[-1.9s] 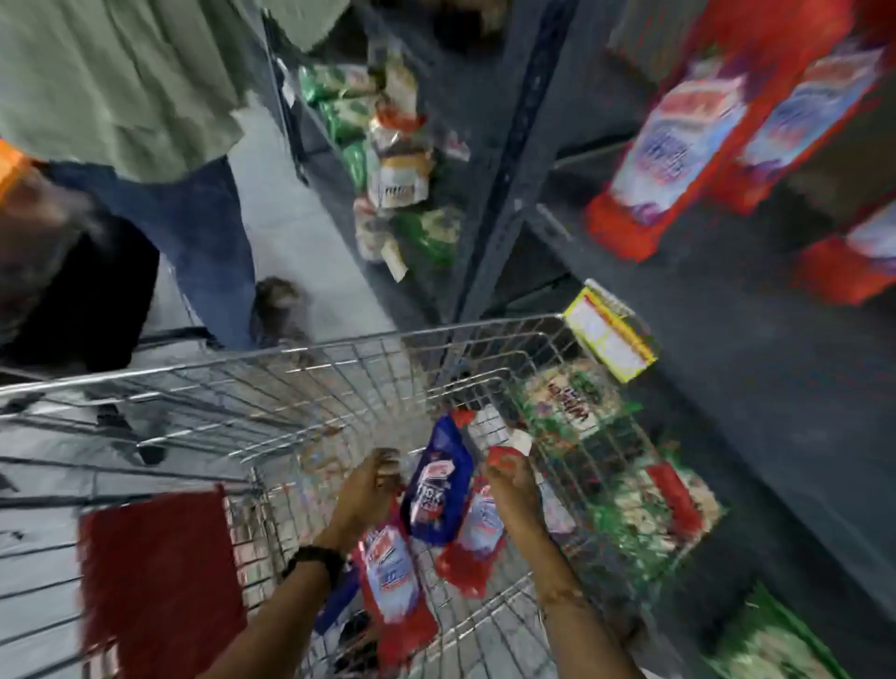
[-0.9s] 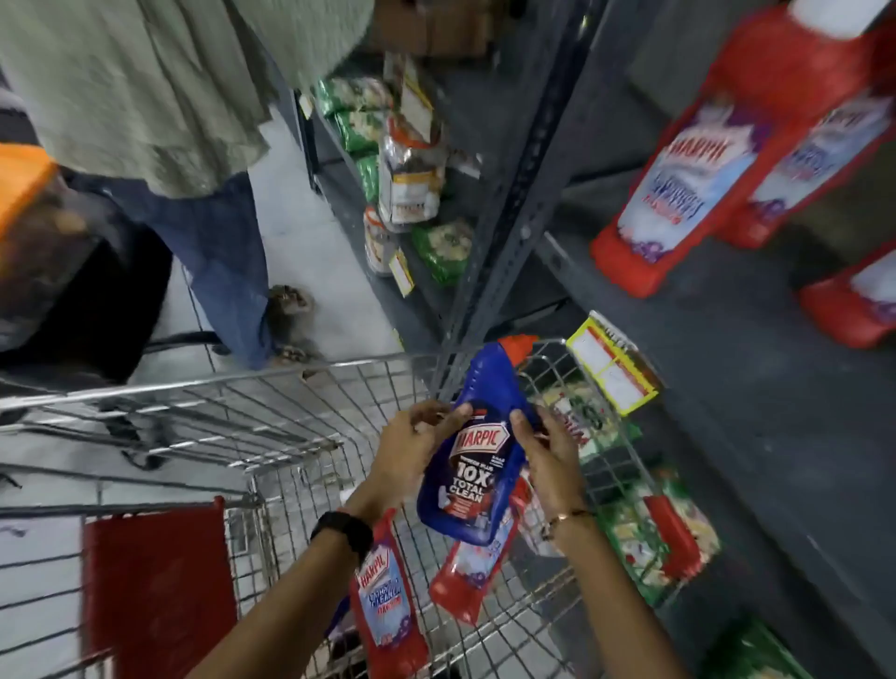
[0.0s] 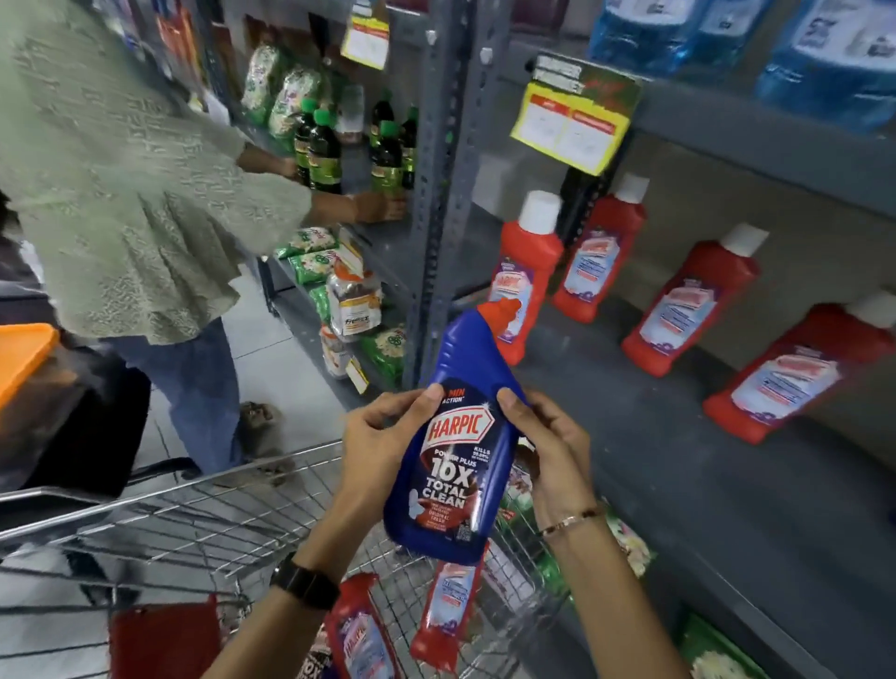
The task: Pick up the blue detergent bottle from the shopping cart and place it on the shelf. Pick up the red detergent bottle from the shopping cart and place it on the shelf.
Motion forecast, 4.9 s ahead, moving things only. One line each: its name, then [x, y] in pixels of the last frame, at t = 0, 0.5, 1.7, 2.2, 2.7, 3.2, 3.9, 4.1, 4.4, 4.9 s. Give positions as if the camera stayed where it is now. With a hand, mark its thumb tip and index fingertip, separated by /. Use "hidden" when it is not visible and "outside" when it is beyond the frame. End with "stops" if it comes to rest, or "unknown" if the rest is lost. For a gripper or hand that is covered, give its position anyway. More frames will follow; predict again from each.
blue Harpic bottle with orange cap: [456, 445] outside outside stops
red Harpic bottle with white cap: [449, 602] [449, 602] [449, 602] [449, 595] [449, 589] [469, 439] [545, 420] [561, 429] [620, 379] [642, 351]
left hand: [441, 395]/[445, 398] outside [735, 534]/[751, 520] unknown
right hand: [501, 403]/[498, 395] outside [870, 664]/[894, 648] unknown

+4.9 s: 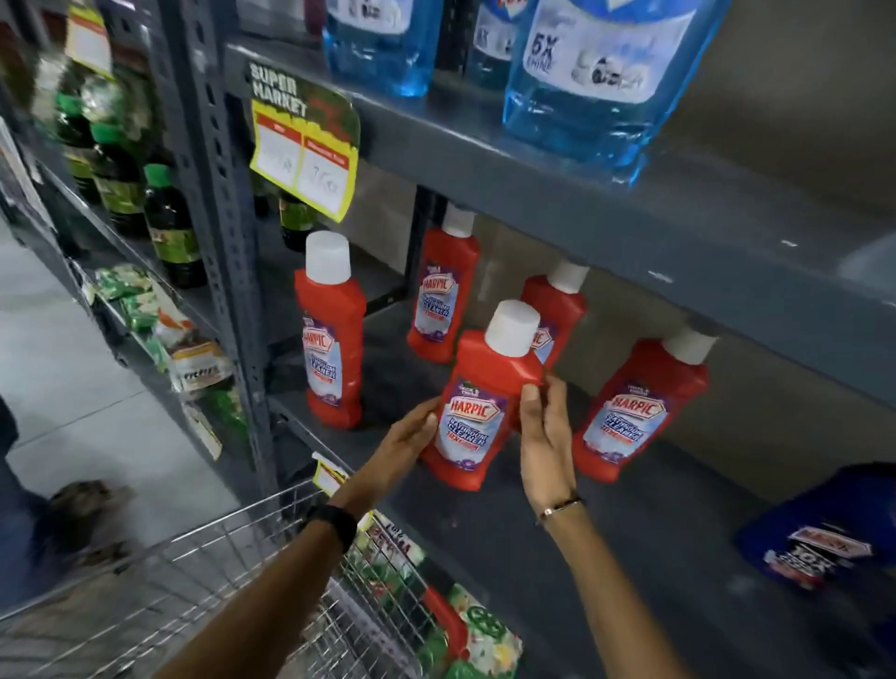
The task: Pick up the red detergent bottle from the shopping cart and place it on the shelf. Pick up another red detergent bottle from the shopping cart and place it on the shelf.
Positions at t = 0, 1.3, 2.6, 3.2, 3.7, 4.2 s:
red Harpic bottle with white cap: hidden outside [166, 621] [550, 537] [604, 498] [601, 489]
left hand: [435, 421]/[451, 403] outside [92, 359]/[199, 398] [586, 413]/[612, 425] [639, 407]/[657, 424] [369, 550]/[383, 521]
right hand: [526, 385]/[519, 366] outside [283, 562]/[243, 607] [597, 553]/[578, 553] [639, 519]/[623, 509] [507, 593]/[513, 569]

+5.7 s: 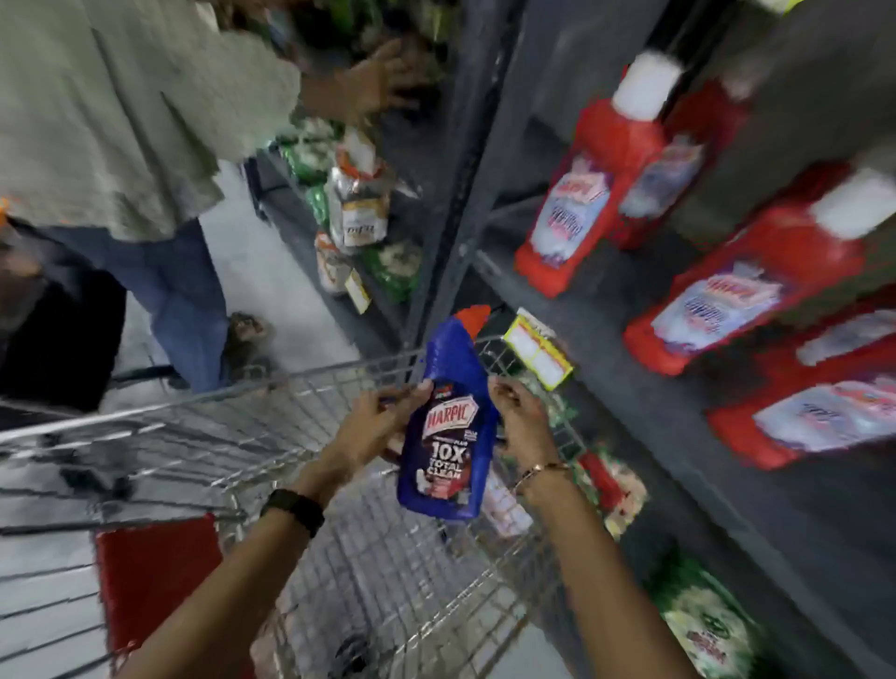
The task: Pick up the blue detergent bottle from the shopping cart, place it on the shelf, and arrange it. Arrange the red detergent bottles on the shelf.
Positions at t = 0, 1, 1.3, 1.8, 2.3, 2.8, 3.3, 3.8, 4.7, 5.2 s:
blue Harpic bottle with orange cap: [449, 424] [754, 454] outside outside outside outside outside outside outside outside
left hand: [429, 382]/[439, 405] [663, 341]/[640, 373] [845, 477]/outside outside outside outside outside outside outside [818, 499]/[839, 470]
right hand: [485, 382]/[482, 384] [764, 372]/[772, 362] outside outside outside outside outside outside outside [867, 657]/outside

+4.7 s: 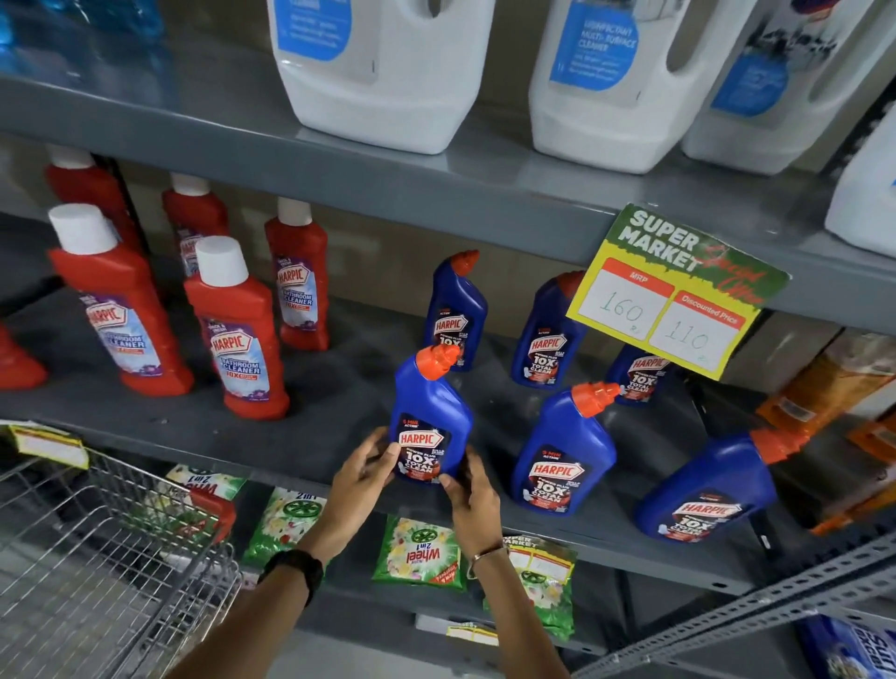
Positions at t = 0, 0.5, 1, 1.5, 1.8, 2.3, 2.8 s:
red Harpic bottle with white cap: [120, 311] [120, 311] [120, 311] [120, 311] [120, 311] [145, 324] [130, 336]
red Harpic bottle with white cap: [238, 336] [238, 336] [249, 345] [233, 355] stops
left hand: [396, 449]/[390, 425] [243, 430]/[225, 405] [218, 393]/[228, 382] [206, 406]/[212, 387] [79, 390]/[58, 368] [104, 375]/[121, 363] [95, 392]/[109, 380]
right hand: [443, 475]/[460, 445] [321, 512]/[317, 472] [260, 417]/[286, 394] [250, 428]/[274, 408] [135, 483]/[135, 453] [176, 398]/[197, 380] [157, 413]/[181, 391]

